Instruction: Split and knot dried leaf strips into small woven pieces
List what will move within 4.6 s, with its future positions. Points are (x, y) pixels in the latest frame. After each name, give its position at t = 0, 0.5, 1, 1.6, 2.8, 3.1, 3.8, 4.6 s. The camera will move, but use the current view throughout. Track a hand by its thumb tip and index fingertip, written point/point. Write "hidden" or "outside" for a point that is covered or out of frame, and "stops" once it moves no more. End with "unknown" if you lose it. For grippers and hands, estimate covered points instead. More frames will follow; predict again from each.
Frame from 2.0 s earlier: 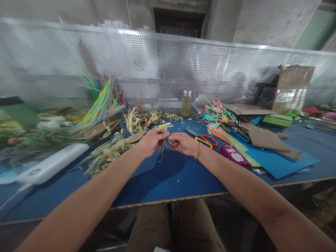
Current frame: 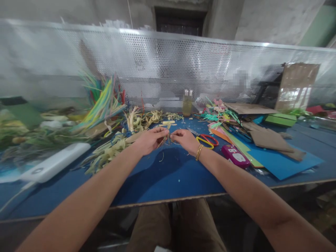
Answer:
small woven dried-leaf piece: (169, 129) (169, 130) (173, 130) (174, 130) (173, 130) (172, 131) (173, 131) (182, 125)
left hand: (170, 132)/(166, 134) (170, 136)/(168, 135) (173, 137)/(167, 140) (164, 140)/(163, 141) (170, 137)/(169, 141) (171, 141)/(171, 143) (171, 142)/(169, 142) (169, 131)/(166, 139)
right hand: (170, 137)/(171, 138) (172, 131)/(171, 132) (170, 133)/(174, 135) (172, 133)/(175, 135) (171, 134)/(174, 134) (171, 134)/(174, 134) (170, 138)/(173, 134) (178, 129)/(182, 129)

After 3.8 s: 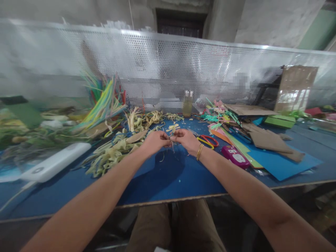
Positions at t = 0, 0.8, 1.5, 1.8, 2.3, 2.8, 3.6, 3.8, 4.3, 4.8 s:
small woven dried-leaf piece: (173, 132) (182, 126) (174, 130) (174, 131) (173, 131) (169, 137) (168, 130) (171, 129) (168, 129) (168, 125)
left hand: (171, 143)/(169, 143) (170, 132)/(167, 139) (176, 139)/(173, 142) (175, 136)/(173, 140) (172, 132)/(172, 135) (170, 132)/(169, 138) (163, 126)/(167, 131) (171, 132)/(171, 132) (171, 129)/(170, 130) (170, 123)/(169, 125)
right hand: (170, 139)/(174, 135) (179, 130)/(182, 129) (172, 132)/(172, 133) (172, 131)/(173, 132) (173, 132)/(172, 133) (166, 142)/(167, 145) (171, 135)/(170, 141) (171, 133)/(173, 141) (167, 141)/(170, 147) (180, 130)/(182, 140)

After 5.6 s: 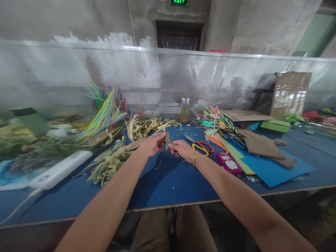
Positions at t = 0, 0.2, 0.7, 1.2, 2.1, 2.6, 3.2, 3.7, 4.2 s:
small woven dried-leaf piece: (165, 132) (158, 129) (163, 131) (168, 134) (175, 137) (177, 136) (181, 133) stops
left hand: (166, 133)/(166, 134) (161, 131)/(161, 131) (165, 135)/(165, 134) (169, 137)/(167, 137) (173, 144)/(169, 142) (171, 147)/(167, 145) (166, 144)/(164, 143) (174, 140)/(174, 145) (176, 143)/(177, 145)
right hand: (168, 145)/(167, 151) (167, 154)/(167, 159) (172, 141)/(172, 141) (174, 137)/(171, 140) (172, 138)/(172, 141) (175, 136)/(174, 139) (179, 134)/(178, 136) (174, 137)/(176, 139) (176, 135)/(176, 137)

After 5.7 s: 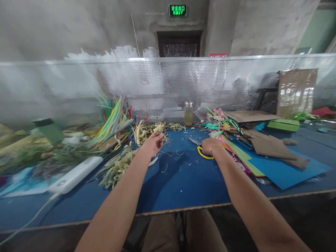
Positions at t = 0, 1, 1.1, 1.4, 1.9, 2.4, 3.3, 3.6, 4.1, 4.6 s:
small woven dried-leaf piece: (160, 132) (157, 131) (157, 132) (159, 134) (164, 138) (165, 139) (158, 132) (158, 131) (155, 130) (159, 131)
scissors with yellow and red handles: (202, 147) (186, 139) (186, 142) (187, 149) (184, 155) (183, 156) (180, 152) (181, 150) (188, 145) (187, 146)
left hand: (164, 135)/(161, 133) (159, 133)/(159, 132) (158, 132)/(159, 132) (160, 136)/(160, 136) (165, 142)/(165, 141) (166, 143)/(166, 143) (159, 133)/(160, 132) (159, 133)/(160, 132) (158, 133)/(158, 132) (160, 134)/(160, 132)
right hand: (204, 150)/(204, 148) (188, 149)/(182, 139) (187, 150)/(183, 141) (186, 157)/(183, 148) (186, 163)/(180, 154) (185, 165)/(179, 156) (178, 159)/(176, 156) (180, 159)/(177, 155) (187, 153)/(186, 144) (185, 154)/(184, 144)

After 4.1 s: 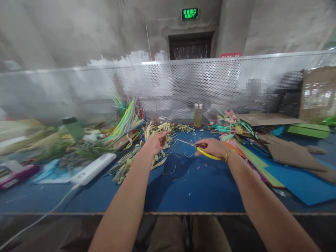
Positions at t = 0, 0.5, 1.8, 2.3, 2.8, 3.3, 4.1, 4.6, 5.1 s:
small woven dried-leaf piece: (165, 131) (168, 132) (187, 141) (187, 141) (188, 142) stops
scissors with yellow and red handles: (198, 148) (196, 148) (214, 160) stops
left hand: (167, 133)/(167, 132) (170, 135)/(169, 133) (189, 146)/(186, 144) (188, 150)/(186, 145) (188, 150)/(186, 146) (187, 148)/(185, 149) (187, 149)/(185, 148) (187, 148)/(185, 149) (185, 150)/(184, 150)
right hand: (196, 155)/(194, 146) (194, 156)/(193, 146) (186, 147)/(189, 146) (187, 146)/(190, 148) (187, 147)/(191, 150) (186, 149)/(189, 151) (186, 149)/(188, 151) (187, 150)/(189, 151) (189, 150)/(191, 152)

